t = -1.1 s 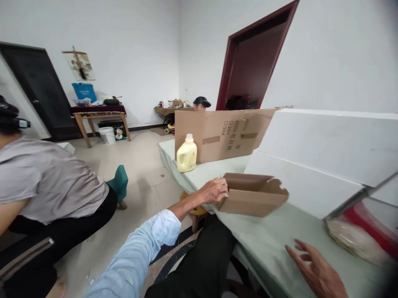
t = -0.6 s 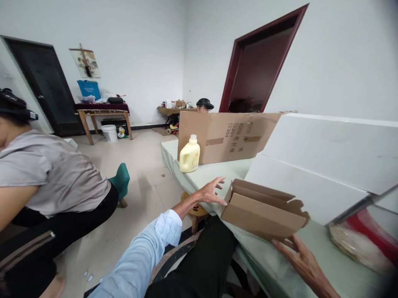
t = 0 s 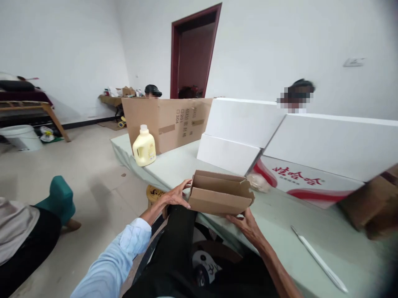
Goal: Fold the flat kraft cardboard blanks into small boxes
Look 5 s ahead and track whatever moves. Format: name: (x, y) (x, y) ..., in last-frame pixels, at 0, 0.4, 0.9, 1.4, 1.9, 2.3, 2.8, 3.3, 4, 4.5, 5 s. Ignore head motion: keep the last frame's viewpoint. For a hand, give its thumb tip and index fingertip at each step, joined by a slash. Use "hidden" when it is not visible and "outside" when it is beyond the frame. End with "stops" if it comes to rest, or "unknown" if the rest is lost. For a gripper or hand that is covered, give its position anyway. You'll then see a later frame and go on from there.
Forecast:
small kraft box with torn flap: (221, 194) (223, 195) (218, 196) (226, 201) (227, 196) (230, 199) (225, 197) (222, 194) stops
white utility knife: (320, 261) (320, 261) (320, 261) (320, 261) (320, 261) (320, 261) (320, 261) (308, 248) (250, 205) (240, 203) (241, 203)
strip of clear tape: hidden (222, 173) (217, 209) (227, 197) (228, 189) (230, 191) (226, 190) (223, 183) stops
left hand: (190, 209)/(195, 180) (199, 191)/(199, 186) (192, 215)/(195, 183) (200, 208)/(203, 177) (203, 204)/(205, 171) (205, 210)/(213, 178) (200, 210)/(210, 184) (199, 207)/(207, 183) stops
right hand: (226, 212)/(233, 201) (243, 222)/(240, 207) (239, 221)/(238, 212) (256, 211)/(253, 224) (256, 192)/(260, 211) (257, 190)/(259, 208) (253, 194)/(256, 211) (312, 251)/(317, 257) (259, 208)/(250, 207) (250, 205)/(242, 202) (252, 205)/(243, 203)

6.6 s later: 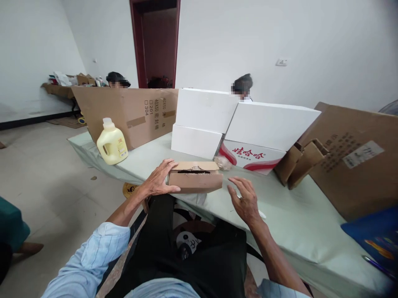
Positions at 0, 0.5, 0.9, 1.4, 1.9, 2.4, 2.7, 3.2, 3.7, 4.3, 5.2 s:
small kraft box with torn flap: (195, 177) (191, 178) (193, 177) (195, 179) (195, 179) (195, 179) (195, 180) (190, 185) (188, 189) (186, 195) (187, 197)
strip of clear tape: (195, 166) hidden hidden hidden hidden hidden hidden (192, 173) (190, 177) (188, 183) (188, 189)
left hand: (179, 190)/(179, 164) (179, 176)/(179, 159) (188, 171)/(192, 165) (193, 167)/(195, 169) (193, 167)/(193, 172) (193, 173)/(192, 179) (191, 178)/(190, 183) (182, 175)/(179, 177) (186, 170)/(181, 171) (188, 176)/(185, 177) (189, 184)/(189, 182)
right hand: (230, 185)/(227, 179) (209, 173)/(208, 174) (208, 171)/(205, 176) (205, 171)/(202, 174) (205, 171)/(203, 175) (205, 173)/(203, 176) (206, 177)/(203, 181) (208, 179)/(207, 192) (208, 185)/(204, 188) (208, 187)/(205, 198) (209, 184)/(207, 196)

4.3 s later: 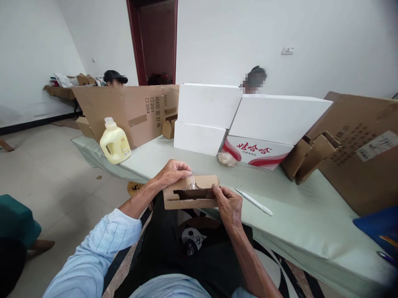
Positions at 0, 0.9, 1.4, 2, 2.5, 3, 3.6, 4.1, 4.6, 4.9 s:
small kraft box with torn flap: (191, 193) (192, 195) (193, 194) (192, 196) (190, 194) (183, 190) (188, 192) (204, 200) (210, 197) (216, 194)
strip of clear tape: (192, 181) (193, 187) (193, 187) (193, 186) (184, 168) (164, 173) (182, 169) (223, 152) (231, 157) (231, 160)
left hand: (193, 174)/(189, 175) (194, 182)/(194, 179) (197, 189)/(197, 192) (193, 181)/(191, 187) (186, 163)/(184, 168) (162, 172)/(163, 175) (183, 165)/(182, 170) (220, 152)/(218, 154) (229, 155)/(228, 157) (229, 162)/(227, 160)
right hand: (213, 184)/(210, 195) (214, 182)/(212, 194) (214, 181)/(211, 193) (213, 184)/(210, 197) (214, 184)/(211, 199) (201, 175)/(198, 172) (206, 174)/(205, 184) (225, 191)/(222, 197) (223, 201)/(222, 204) (224, 202)/(227, 206)

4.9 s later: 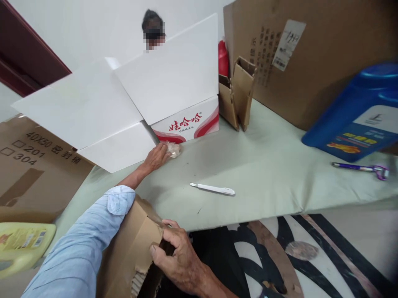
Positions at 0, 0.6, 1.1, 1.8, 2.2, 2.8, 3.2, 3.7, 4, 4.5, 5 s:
small kraft box with torn flap: (134, 252) (113, 287) (117, 264) (100, 271) (96, 283) (127, 247) (85, 270) (81, 295) (85, 285) (96, 276) (105, 273)
left hand: (168, 153)/(166, 151) (162, 153)/(161, 139) outside/(70, 282) (57, 272)/(65, 259) (51, 294)/(72, 285) outside/(111, 244) outside/(69, 269) outside/(64, 265) outside/(54, 280) outside/(49, 273) outside/(57, 264)
right hand: (153, 250)/(159, 252) (147, 250)/(152, 258) (142, 212)/(147, 226) (122, 265)/(133, 254) (115, 275)/(128, 263) (159, 261)/(147, 248) (124, 292)/(112, 263) (94, 290)/(110, 255) (99, 278)/(116, 248) (117, 246)/(131, 238) (130, 241)/(138, 219)

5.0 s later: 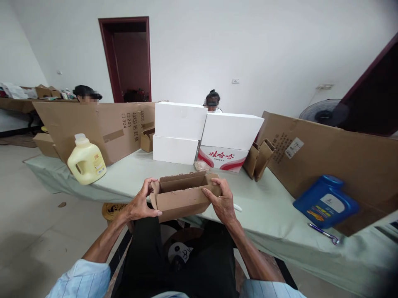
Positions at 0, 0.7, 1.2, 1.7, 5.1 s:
small kraft box with torn flap: (183, 196) (183, 195) (181, 198) (193, 212) (255, 159)
left hand: (160, 212)/(157, 181) (159, 197)/(163, 180) (157, 189)/(158, 179) (167, 181)/(164, 178) (168, 191)/(168, 190)
right hand: (205, 187)/(210, 181) (204, 195)/(218, 179) (210, 205)/(209, 194) (227, 227)/(226, 229) unknown

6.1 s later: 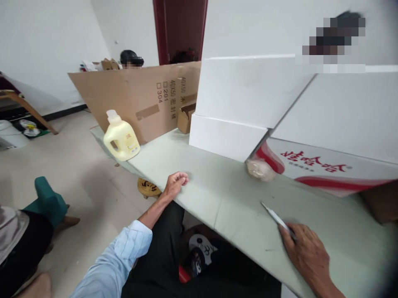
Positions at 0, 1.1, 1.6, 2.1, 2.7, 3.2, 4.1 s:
white utility knife: (280, 222) hidden hidden (282, 220) (286, 224) (310, 265) (310, 265)
small open kraft box: (186, 118) (186, 118) (180, 124) (172, 125) (193, 178) (217, 220) (221, 221)
left hand: (185, 177)/(186, 176) (183, 139)/(183, 140) (186, 115)/(185, 109) (168, 130)/(166, 129) (175, 186)/(172, 189) (188, 221)/(189, 225) (183, 214)/(194, 198)

